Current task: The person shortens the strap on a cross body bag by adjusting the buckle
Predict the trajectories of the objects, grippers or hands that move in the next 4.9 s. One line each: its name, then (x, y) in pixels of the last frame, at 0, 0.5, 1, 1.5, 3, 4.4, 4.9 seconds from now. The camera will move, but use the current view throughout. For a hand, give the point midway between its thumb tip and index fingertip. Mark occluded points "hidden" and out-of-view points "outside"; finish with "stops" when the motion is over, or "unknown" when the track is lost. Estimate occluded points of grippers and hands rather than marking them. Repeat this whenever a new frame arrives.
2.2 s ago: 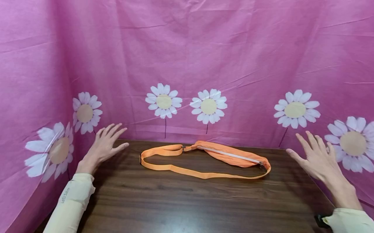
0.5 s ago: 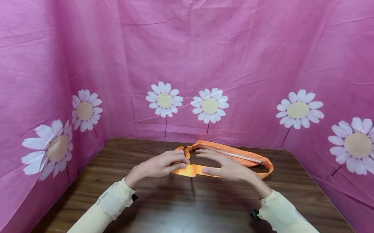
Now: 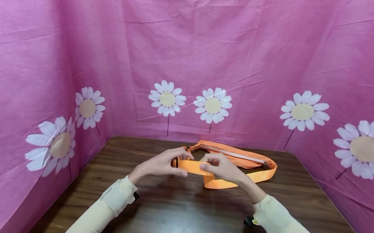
orange cross body bag: (225, 151) (211, 154) (226, 149) (227, 151) (231, 152) (232, 153) (234, 154)
left hand: (194, 168) (191, 158) (196, 163) (198, 166) (199, 163) stops
right hand: (206, 170) (218, 158) (206, 163) (203, 167) (204, 163) stops

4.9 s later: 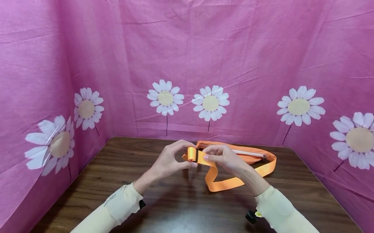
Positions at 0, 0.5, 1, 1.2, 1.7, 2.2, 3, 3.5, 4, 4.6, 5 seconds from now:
orange cross body bag: (233, 150) (232, 149) (232, 150) (232, 150) (233, 151) (236, 150) (221, 161) (224, 158) (221, 162) (217, 168) (217, 162)
left hand: (200, 158) (200, 157) (201, 159) (201, 160) (204, 161) (202, 161) (198, 158) (195, 155) (202, 155) (208, 160) (206, 159)
right hand: (206, 158) (207, 158) (207, 159) (205, 158) (203, 162) (207, 159) (218, 149) (224, 146) (218, 151) (210, 160) (214, 159)

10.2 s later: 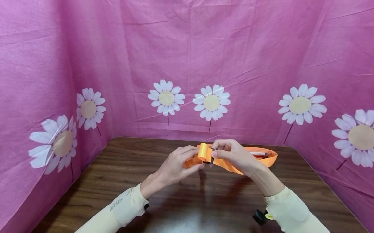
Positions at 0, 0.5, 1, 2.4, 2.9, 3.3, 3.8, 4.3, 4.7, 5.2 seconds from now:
left hand: (207, 161) (202, 157) (197, 154) (207, 159) (206, 160) (206, 162) (205, 161) (206, 163) (207, 164) (204, 161)
right hand: (216, 157) (222, 152) (225, 148) (213, 155) (213, 158) (210, 158) (213, 158) (212, 160) (211, 161) (214, 158)

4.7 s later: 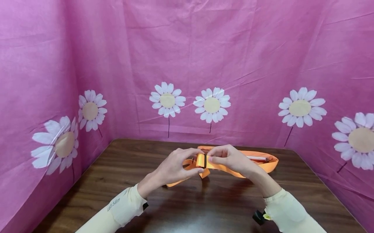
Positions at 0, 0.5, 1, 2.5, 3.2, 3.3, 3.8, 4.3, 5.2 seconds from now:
right hand: (211, 162) (214, 159) (215, 160) (215, 160) (209, 162) (208, 163) (210, 162) (211, 159) (217, 153)

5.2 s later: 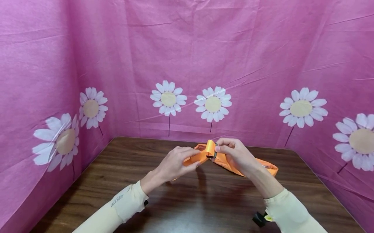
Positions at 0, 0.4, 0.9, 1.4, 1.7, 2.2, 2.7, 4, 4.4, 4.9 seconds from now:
right hand: (218, 152) (225, 147) (225, 147) (214, 156) (209, 161) (214, 160) (213, 162) (214, 161) (213, 162) (216, 160)

